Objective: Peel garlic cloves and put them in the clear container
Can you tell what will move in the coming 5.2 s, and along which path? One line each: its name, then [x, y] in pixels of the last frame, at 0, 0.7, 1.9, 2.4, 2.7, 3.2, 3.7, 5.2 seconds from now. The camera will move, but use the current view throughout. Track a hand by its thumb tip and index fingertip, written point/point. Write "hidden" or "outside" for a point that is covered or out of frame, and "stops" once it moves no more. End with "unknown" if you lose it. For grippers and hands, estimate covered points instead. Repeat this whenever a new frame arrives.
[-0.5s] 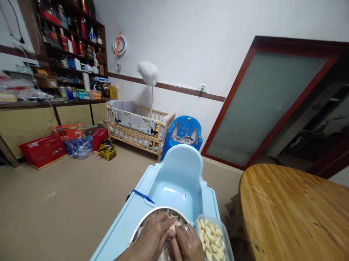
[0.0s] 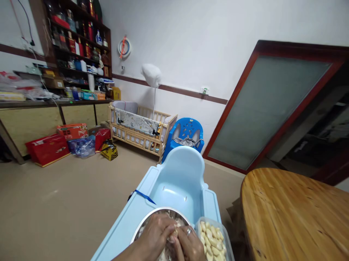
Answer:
garlic clove: [176, 231] [186, 224] [179, 232] [182, 232] [180, 233] [178, 236] [177, 246] [178, 235]
left hand: [177, 222]/[170, 240] [171, 229]/[175, 227] [173, 234]/[181, 237] [173, 235]/[178, 240] [175, 238]/[180, 242] [171, 234]/[173, 246] [163, 222]/[165, 232] [172, 237]/[176, 239]
right hand: [176, 236]/[169, 232] [185, 227]/[178, 227] [178, 233]/[173, 246] [181, 231]/[177, 242] [179, 234]/[177, 246] [178, 236]/[176, 250] [180, 242]/[175, 259] [177, 233]/[170, 232]

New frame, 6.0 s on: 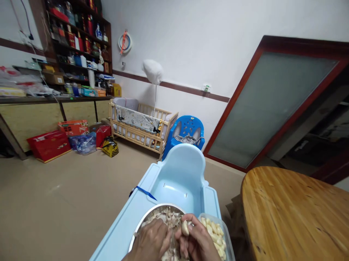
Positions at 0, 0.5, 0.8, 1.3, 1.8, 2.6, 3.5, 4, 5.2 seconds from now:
garlic clove: [185, 228] [180, 229] [179, 229] [179, 228] [179, 234] [187, 225] [179, 230] [177, 232] [188, 223]
left hand: [167, 226]/[166, 237] [174, 230]/[177, 237] [174, 230]/[178, 235] [173, 229]/[176, 238] [168, 222]/[172, 233] [165, 230]/[171, 236] [172, 230]/[175, 240] [170, 228]/[171, 240] [169, 234]/[174, 243]
right hand: [187, 221]/[183, 221] [182, 222]/[181, 226] [183, 223]/[181, 226] [181, 224]/[181, 229] [183, 230]/[182, 229] [188, 225]/[186, 219] [178, 232]/[177, 229] [178, 233]/[175, 226] [188, 224]/[190, 220]

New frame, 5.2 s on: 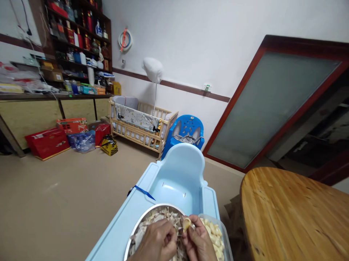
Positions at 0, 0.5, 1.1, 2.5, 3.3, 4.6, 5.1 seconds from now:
garlic clove: [187, 223] [179, 227] [180, 229] [189, 220] [179, 232] hidden hidden
left hand: [167, 234]/[172, 244] [172, 230]/[176, 237] [170, 227]/[173, 236] [171, 237]/[175, 247] [171, 235]/[174, 247] [155, 227]/[169, 227] [154, 221]/[162, 225]
right hand: [187, 225]/[188, 220] [182, 230]/[179, 223] [184, 231]/[179, 224] [191, 221]/[189, 215] [180, 227]/[182, 233] [209, 233]/[204, 227] [183, 232]/[179, 237]

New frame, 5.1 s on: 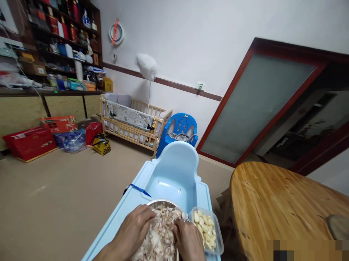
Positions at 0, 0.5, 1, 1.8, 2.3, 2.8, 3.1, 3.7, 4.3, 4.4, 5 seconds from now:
garlic clove: hidden hidden hidden [171, 224] [172, 227] [174, 228] [184, 221] [174, 223] [173, 227] [173, 227] [180, 222]
left hand: [151, 217]/[158, 219] [171, 215]/[183, 215] [168, 220]/[169, 224] [169, 222]/[176, 224] [170, 233]/[173, 233] [171, 218]/[168, 232] [168, 232]/[173, 234] [170, 226]/[175, 229] [169, 229]/[172, 237] [169, 229]/[171, 237] [162, 224]/[164, 233]
right hand: [178, 224]/[174, 229] [177, 229]/[170, 227] [177, 228]/[176, 230] [174, 230]/[171, 226] unknown

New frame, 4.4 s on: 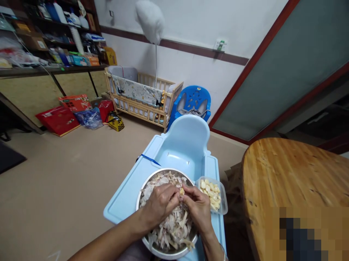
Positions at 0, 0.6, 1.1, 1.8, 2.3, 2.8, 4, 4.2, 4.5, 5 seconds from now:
garlic clove: [182, 191] [189, 188] [183, 191] [184, 194] [185, 191] [182, 192] [191, 190] [186, 190] [183, 192] [181, 194]
left hand: [177, 192]/[180, 199] [171, 188]/[173, 195] [177, 193]/[183, 194] [179, 193]/[182, 197] [169, 192]/[181, 191] [179, 191]/[185, 196] [171, 191]/[175, 196] [171, 190]/[182, 191] [179, 189]/[183, 195] [176, 189]/[177, 197]
right hand: [180, 195]/[181, 187] [190, 186]/[184, 186] [184, 191]/[179, 183] [184, 194]/[181, 185] [185, 192]/[183, 185] [181, 194]/[180, 188] [190, 192]/[190, 183] [184, 193]/[186, 185] [182, 195]/[182, 189] [180, 196]/[179, 191]

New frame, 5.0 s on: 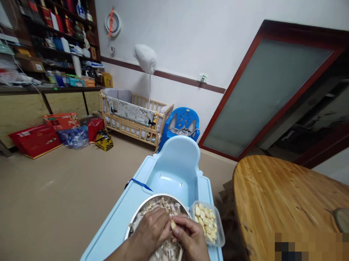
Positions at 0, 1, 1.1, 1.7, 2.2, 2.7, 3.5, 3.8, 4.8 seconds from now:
garlic clove: [173, 225] [185, 214] [181, 217] [174, 224] [174, 226] [177, 226] [176, 221] [175, 220] hidden
left hand: [168, 219]/[170, 229] [165, 216]/[167, 226] [167, 217]/[167, 226] [168, 222]/[172, 231] [166, 223]/[170, 230] [167, 220]/[168, 229] [165, 219]/[176, 207] [167, 216]/[169, 226] [162, 216]/[169, 215]
right hand: [173, 228]/[171, 221] [185, 216]/[183, 209] [182, 218]/[180, 210] [177, 224]/[171, 220] [177, 225]/[172, 223] [176, 229]/[174, 223] [177, 222]/[175, 215] [177, 223]/[175, 218] [217, 220]/[215, 213]

